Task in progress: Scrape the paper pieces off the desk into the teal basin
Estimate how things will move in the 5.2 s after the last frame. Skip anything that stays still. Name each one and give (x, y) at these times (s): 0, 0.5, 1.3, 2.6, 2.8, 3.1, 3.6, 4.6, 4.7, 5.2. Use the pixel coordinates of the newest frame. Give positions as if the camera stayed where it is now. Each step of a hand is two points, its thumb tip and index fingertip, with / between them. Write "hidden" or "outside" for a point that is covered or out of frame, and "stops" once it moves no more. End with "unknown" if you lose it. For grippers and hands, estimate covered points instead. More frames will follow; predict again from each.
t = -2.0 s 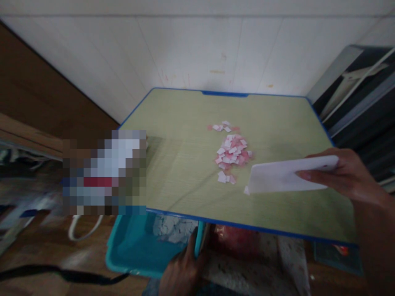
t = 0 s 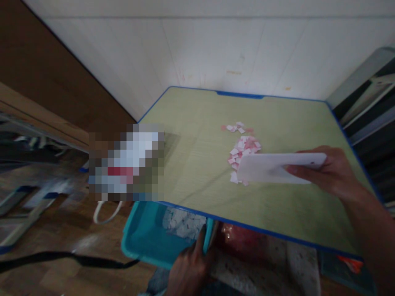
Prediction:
white plastic scraper: (279, 168) (263, 178) (266, 182) (264, 173) (252, 180) (253, 181) (256, 181) (225, 202) (238, 186) (235, 183)
small bunch of white paper scraps: (235, 178) (229, 192) (226, 188) (206, 199) (206, 199) (206, 199) (206, 199) (186, 211) stops
right hand: (286, 169)/(292, 176) (273, 179)/(280, 187) (271, 189)/(263, 188) (269, 176)/(279, 188) (263, 182)/(273, 192) (263, 182)/(276, 195) (263, 185)/(264, 193) (240, 203)/(241, 209) (250, 191)/(250, 196) (245, 188)/(245, 194)

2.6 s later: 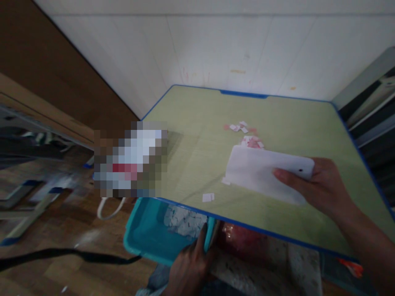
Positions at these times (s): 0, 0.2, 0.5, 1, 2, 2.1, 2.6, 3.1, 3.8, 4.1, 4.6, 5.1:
white plastic scraper: (267, 173) (255, 180) (256, 181) (259, 181) (227, 201) (241, 185) (238, 183) (272, 156) (263, 195) (284, 196) (269, 187) (270, 188)
small bunch of white paper scraps: (208, 197) (208, 197) (208, 197) (208, 197) (187, 209) (186, 207) (186, 207) hidden hidden hidden hidden hidden
right hand: (273, 176)/(282, 189) (266, 182)/(276, 193) (266, 182)/(279, 196) (265, 185)/(267, 194) (242, 202)/(242, 209) (253, 191)/(252, 196) (248, 188)/(247, 194) (278, 167)/(272, 163) (283, 204)/(260, 200) (307, 202)/(281, 191) (281, 191)/(262, 185) unknown

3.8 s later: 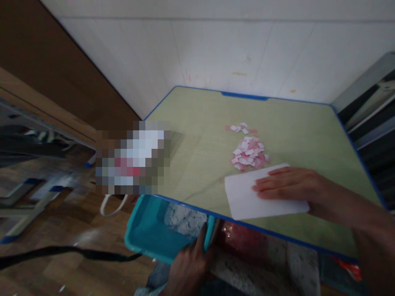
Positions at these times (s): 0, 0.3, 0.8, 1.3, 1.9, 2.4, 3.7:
white plastic scraper: (262, 194) (283, 194) (268, 186) (270, 187) (271, 189) (290, 180) (276, 174)
left hand: (205, 262)/(215, 245) (205, 264)/(214, 247) (205, 265)/(212, 250) (203, 265)/(215, 243) (203, 273)/(214, 247) (204, 272)/(215, 245) (204, 262)/(215, 244)
right hand: (282, 204)/(259, 199) (305, 201)/(280, 190) (280, 191)/(262, 185) unknown

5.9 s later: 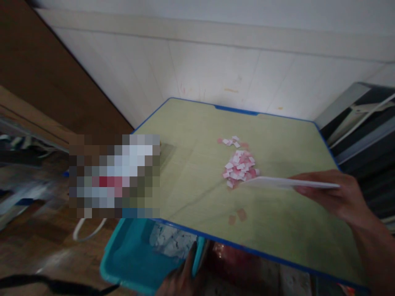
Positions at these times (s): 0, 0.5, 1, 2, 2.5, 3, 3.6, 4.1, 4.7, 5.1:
white plastic scraper: (287, 183) (274, 188) (284, 188) (275, 188) (265, 190) (261, 186) (242, 204) (252, 197) (228, 209) (219, 215)
right hand: (292, 190)/(282, 187) (287, 196)/(274, 189) (294, 193)/(284, 192) (282, 198)/(266, 190) (272, 197)/(254, 191) (266, 193)/(252, 187) (257, 206)/(241, 200) (256, 207)/(241, 200) (238, 221)/(226, 217) (229, 230)/(216, 226)

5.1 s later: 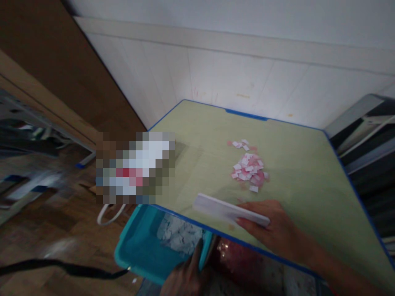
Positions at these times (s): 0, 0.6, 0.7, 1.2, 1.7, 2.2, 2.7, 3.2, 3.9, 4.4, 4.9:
white plastic scraper: (230, 211) (283, 206) (290, 203) (284, 198) (259, 199) (269, 230) (317, 221) (277, 184) (244, 201) (243, 187) (228, 202)
left hand: (196, 280)/(208, 266) (194, 278)/(208, 269) (193, 280)/(209, 267) (191, 284)/(208, 267) (192, 285)/(208, 265) (198, 285)/(210, 260) (200, 293)/(211, 261) (194, 289)/(210, 266) (198, 290)/(209, 267) (202, 287)/(208, 273) (201, 282)/(208, 274)
right hand: (239, 226)/(227, 221) (292, 213)/(280, 208) (298, 213)/(287, 210) (297, 207)/(295, 215) (272, 203)/(273, 206) (285, 240)/(291, 251) (327, 226)/(325, 218) (289, 185)/(288, 185) (253, 204)/(250, 205) (252, 189)/(250, 185) (240, 201)/(239, 200)

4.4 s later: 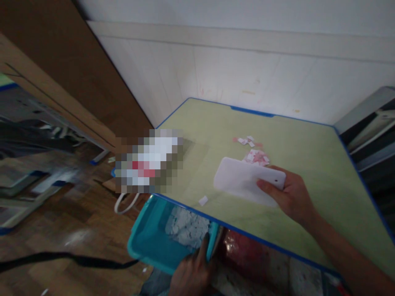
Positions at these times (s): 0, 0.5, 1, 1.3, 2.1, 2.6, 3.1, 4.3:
white plastic scraper: (248, 181) (234, 194) (280, 178) (270, 187) (285, 221) (320, 207) hidden (267, 182)
left hand: (208, 274)/(214, 263) (207, 270)/(214, 264) (206, 276)/(217, 258) (206, 285)/(216, 259) (205, 275)/(216, 254) (202, 277)/(216, 258) (202, 278)/(214, 262) (203, 276)/(216, 259)
right hand: (257, 183)/(255, 179) (246, 193)/(244, 193) (290, 181)/(287, 176) (283, 188)/(277, 184) (297, 221)/(293, 222) (332, 217)/(328, 211) unknown

